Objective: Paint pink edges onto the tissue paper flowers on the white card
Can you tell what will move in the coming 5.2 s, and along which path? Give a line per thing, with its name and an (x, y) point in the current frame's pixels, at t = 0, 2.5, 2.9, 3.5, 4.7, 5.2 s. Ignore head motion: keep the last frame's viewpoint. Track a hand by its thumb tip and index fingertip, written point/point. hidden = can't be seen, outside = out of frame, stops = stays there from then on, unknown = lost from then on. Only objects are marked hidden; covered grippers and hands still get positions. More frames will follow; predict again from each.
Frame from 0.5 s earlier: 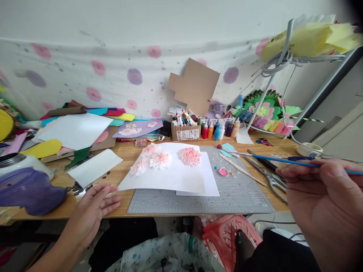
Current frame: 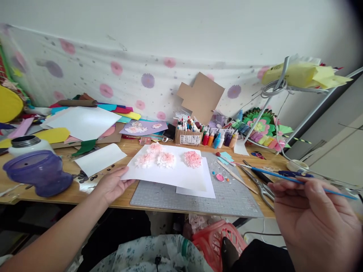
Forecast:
white card with tissue flowers: (167, 165) (175, 176) stops
thin blue paintbrush: (296, 181) (210, 147) (212, 146) (204, 147) stops
right hand: (306, 182)/(307, 182) (213, 144)/(215, 146) (216, 143)/(218, 146) (206, 144)/(209, 146) stops

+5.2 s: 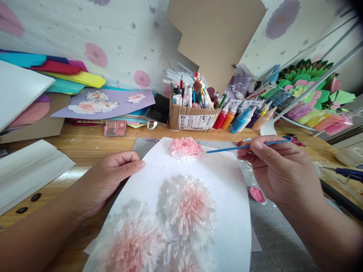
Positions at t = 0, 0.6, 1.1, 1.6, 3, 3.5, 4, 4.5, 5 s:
thin blue paintbrush: (245, 147) (238, 149) (239, 152) (238, 151) (241, 151) (237, 151) (239, 150) (245, 152) (239, 151)
right hand: (250, 142)/(252, 144) (246, 143)/(248, 146) (246, 145)/(249, 147) (248, 145)/(251, 148) (250, 149)/(251, 147) (245, 149)/(248, 147) (249, 146)/(251, 146) stops

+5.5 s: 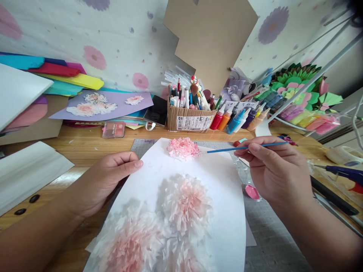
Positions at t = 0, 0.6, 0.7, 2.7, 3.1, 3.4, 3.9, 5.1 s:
thin blue paintbrush: (240, 148) (238, 151) (240, 150) outside (274, 165) (249, 158) (241, 157) (245, 157)
right hand: (248, 143)/(250, 144) (246, 145)/(248, 147) (248, 144)/(249, 146) outside (294, 165)/(295, 160) (259, 156)/(261, 155) (249, 156)/(251, 155) (255, 156)/(257, 155)

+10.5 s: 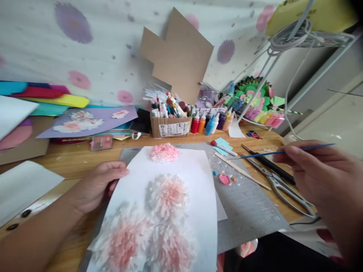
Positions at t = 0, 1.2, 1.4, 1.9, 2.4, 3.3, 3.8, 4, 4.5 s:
thin blue paintbrush: (278, 153) (203, 153) (201, 153) (201, 155) (197, 157) (195, 156) (194, 158) (192, 159) (192, 161)
right hand: (283, 146)/(284, 148) (206, 154)/(206, 148) (205, 154)/(205, 149) (203, 156)/(205, 150) (199, 159)/(199, 155) (196, 158)/(195, 153) (195, 161)/(192, 157) (194, 163)/(189, 159) (194, 165)/(188, 158)

